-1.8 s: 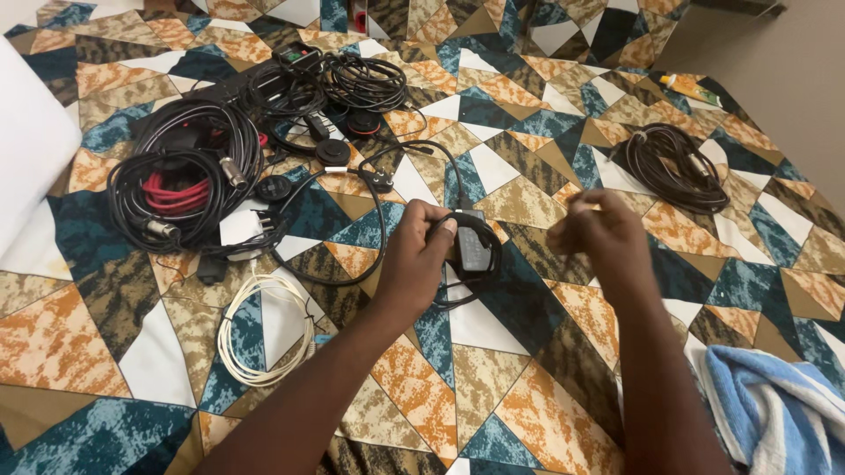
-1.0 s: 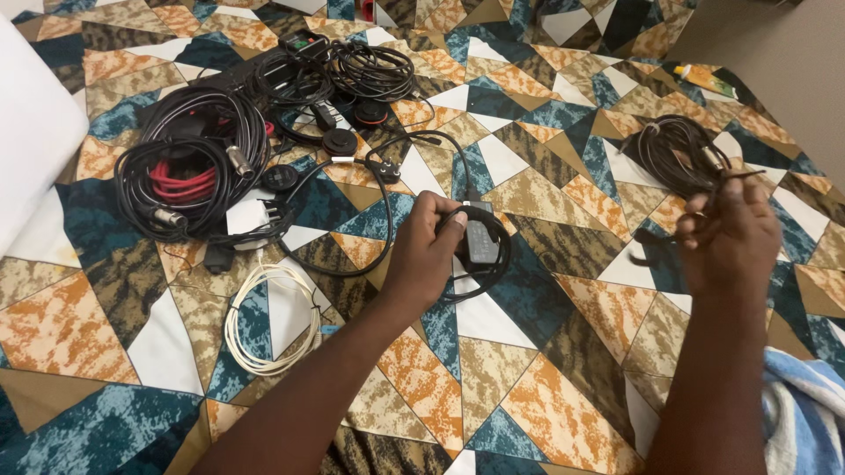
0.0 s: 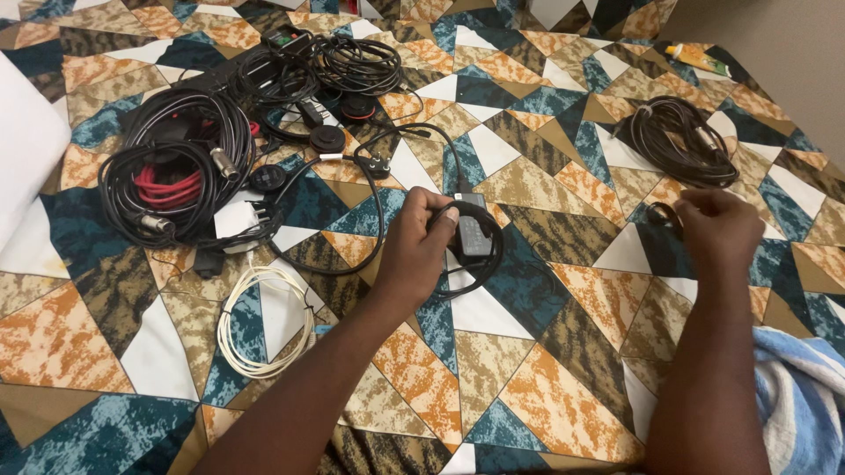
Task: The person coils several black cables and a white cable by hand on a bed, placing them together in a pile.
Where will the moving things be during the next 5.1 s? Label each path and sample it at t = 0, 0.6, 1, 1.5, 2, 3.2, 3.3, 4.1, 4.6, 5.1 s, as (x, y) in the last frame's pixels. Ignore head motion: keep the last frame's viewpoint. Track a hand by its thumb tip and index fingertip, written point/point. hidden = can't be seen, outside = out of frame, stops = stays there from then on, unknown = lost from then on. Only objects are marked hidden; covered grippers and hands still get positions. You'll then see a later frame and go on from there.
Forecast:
black cable tie strap: (671, 218) (660, 218) (665, 213) (614, 196) (572, 223) (512, 245) (509, 247) (467, 251) (468, 253) (464, 262)
right hand: (681, 206)/(689, 197) (651, 228)/(663, 221) (670, 206)/(685, 220) (626, 190)/(630, 180) (592, 187)/(590, 184) (528, 236)/(528, 229) (518, 239)/(519, 233) (477, 245)/(477, 239) (479, 251)/(484, 238) (480, 263)/(480, 260)

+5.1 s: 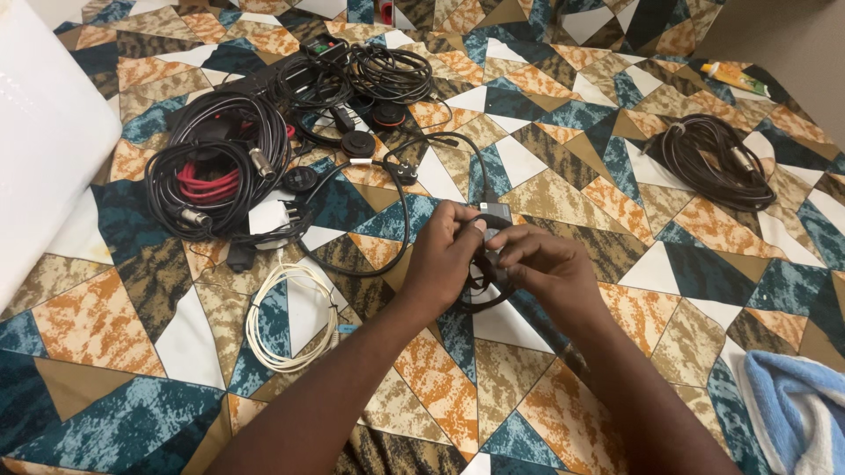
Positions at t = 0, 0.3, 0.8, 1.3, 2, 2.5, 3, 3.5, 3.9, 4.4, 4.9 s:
black cable tie strap: (488, 269) (489, 272) (488, 275) (485, 282) (495, 280) (486, 276) (495, 274) (503, 272) (515, 280) (498, 298) (489, 291)
right hand: (504, 271)/(504, 268) (503, 271)/(506, 274) (501, 273)/(511, 288) (511, 276)/(521, 293) (523, 253)/(524, 247) (498, 285)/(499, 270) (530, 269)/(517, 260) (531, 273)/(521, 254) (536, 261)/(528, 251) (524, 257)/(518, 249) (514, 277)/(508, 250)

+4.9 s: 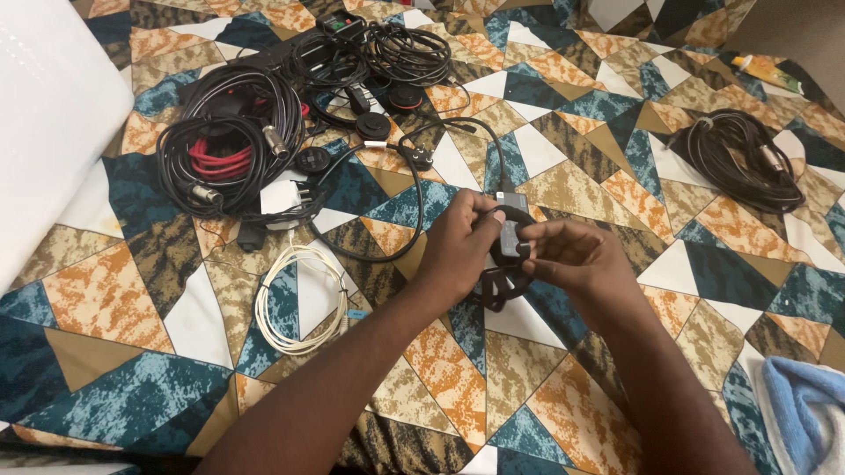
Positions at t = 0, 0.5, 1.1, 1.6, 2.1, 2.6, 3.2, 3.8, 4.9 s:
coiled black power adapter cable: (504, 253) (504, 253) (506, 254) (505, 256) (510, 259) (513, 263) (518, 271) (525, 278) (530, 287)
black cable tie strap: (503, 282) (509, 299) (508, 296) (520, 294) (522, 257) (526, 230) (529, 240) (531, 248) (563, 254)
left hand: (499, 216)/(493, 214) (500, 216)/(493, 213) (499, 215)/(492, 214) (499, 216)/(493, 213) (507, 221)/(501, 217) (514, 228)/(510, 222) (523, 240)/(517, 232) (523, 246)/(521, 243) (525, 263)/(530, 252)
right hand: (529, 269)/(524, 241) (533, 254)/(530, 245) (531, 257)/(523, 243) (520, 260)/(529, 249) (526, 249)/(530, 241) (534, 248)/(535, 238) (534, 261)/(533, 253) (539, 257)/(539, 242) (601, 258)/(592, 254)

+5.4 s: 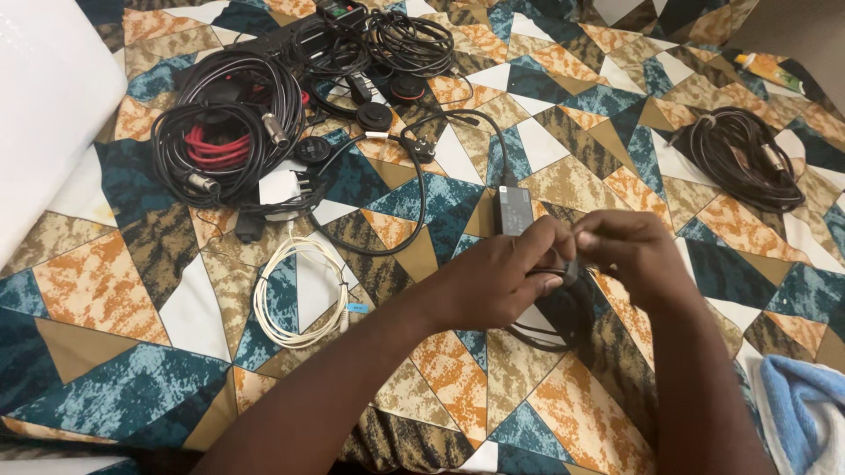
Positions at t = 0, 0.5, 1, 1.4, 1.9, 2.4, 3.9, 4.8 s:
coiled black power adapter cable: (552, 303) (546, 282) (535, 270) (514, 242) (509, 235) (516, 240) (539, 259) (525, 238)
black cable tie strap: (572, 261) (551, 261) (535, 262) (511, 242) (505, 281) (548, 231) (569, 218) (516, 207)
left hand: (557, 283)/(567, 247) (543, 265)/(569, 237) (529, 242)/(537, 225) (504, 223)/(512, 196) (498, 204)/(502, 186) (516, 232)/(519, 203) (532, 237)/(552, 230) (497, 203)/(519, 187)
right hand: (580, 244)/(573, 248) (548, 265)/(532, 264) (538, 254)/(538, 260) (522, 249)/(525, 246) (506, 248)/(497, 261) (578, 234)/(566, 248) (598, 204)/(554, 209) (504, 272)/(496, 235)

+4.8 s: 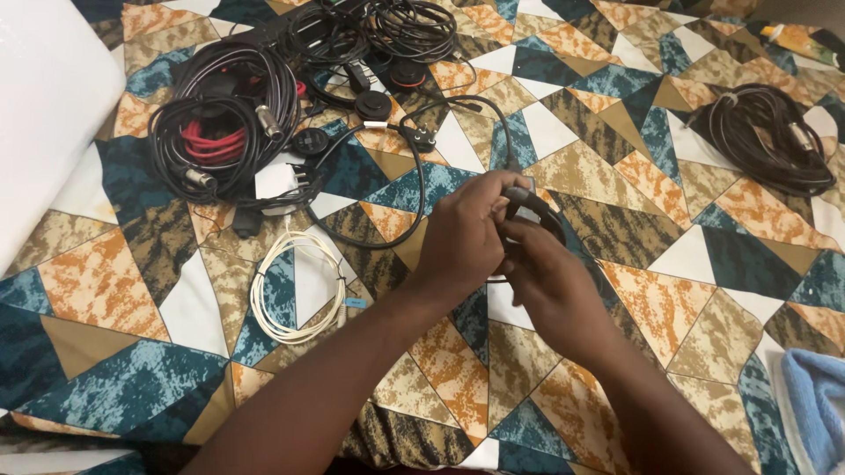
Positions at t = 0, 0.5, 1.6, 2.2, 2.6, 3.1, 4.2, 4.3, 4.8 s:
coiled black power adapter cable: (527, 234) (521, 240) (540, 248) (532, 256) (534, 260) (514, 232) (504, 256) (505, 257) (511, 239)
black cable tie strap: (519, 202) (510, 281) (579, 210) (590, 216) (560, 219) (507, 227) (507, 251) (506, 246) (536, 238)
left hand: (498, 198)/(520, 182) (528, 208)/(529, 196) (554, 246)/(548, 220) (541, 256)/(564, 246) (560, 267)/(563, 243) (514, 194)/(512, 180) (495, 219)/(500, 210) (492, 219)/(500, 207) (513, 212)/(509, 204)
right hand: (506, 268)/(499, 230) (518, 256)/(510, 253) (608, 213)/(607, 198) (605, 208)/(580, 207) (601, 203)/(570, 204) (518, 262)/(509, 236) (518, 263)/(513, 260) (519, 265)/(512, 263) (559, 254)/(548, 255)

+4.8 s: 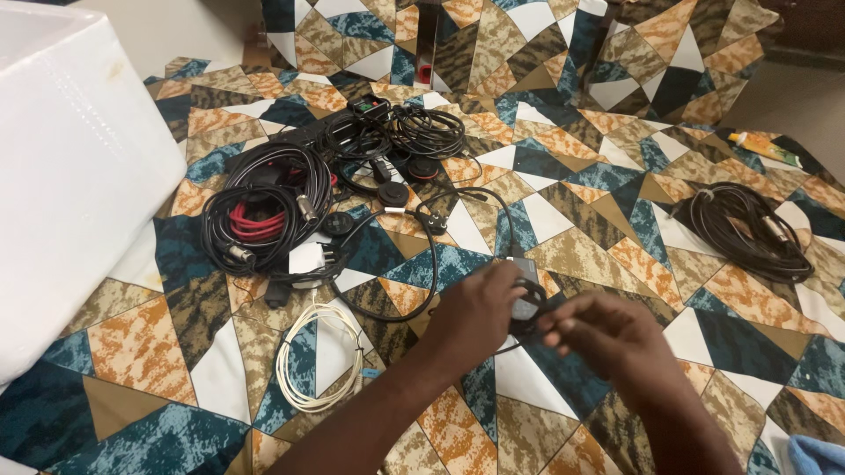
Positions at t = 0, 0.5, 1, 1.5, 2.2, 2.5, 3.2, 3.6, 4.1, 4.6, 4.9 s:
coiled black power adapter cable: (519, 313) (542, 329) (547, 337) (537, 334) (551, 330) (558, 335) (545, 331) (537, 338) (539, 335) (548, 342) (552, 341)
black cable tie strap: (541, 313) (567, 304) (578, 306) (557, 327) (570, 302) (575, 311) (575, 319) (545, 330) (547, 330) (572, 316) (578, 310)
left hand: (520, 288)/(516, 281) (550, 328)/(540, 315) (552, 321)/(547, 317) (550, 317)/(538, 313) (545, 337)/(564, 312) (556, 346)/(565, 314) (541, 305)/(540, 287) (536, 302)/(538, 283) (536, 299)/(542, 275) (533, 322)/(562, 296) (540, 327)/(565, 305)
right hand: (563, 328)/(554, 329) (599, 298)/(593, 287) (609, 305)/(595, 290) (593, 329)/(586, 331) (600, 301)/(589, 281) (604, 301)/(591, 279) (612, 338)/(603, 341) (569, 377)/(552, 372) (572, 369)/(559, 373) (612, 309)/(616, 304) (611, 298)/(607, 277)

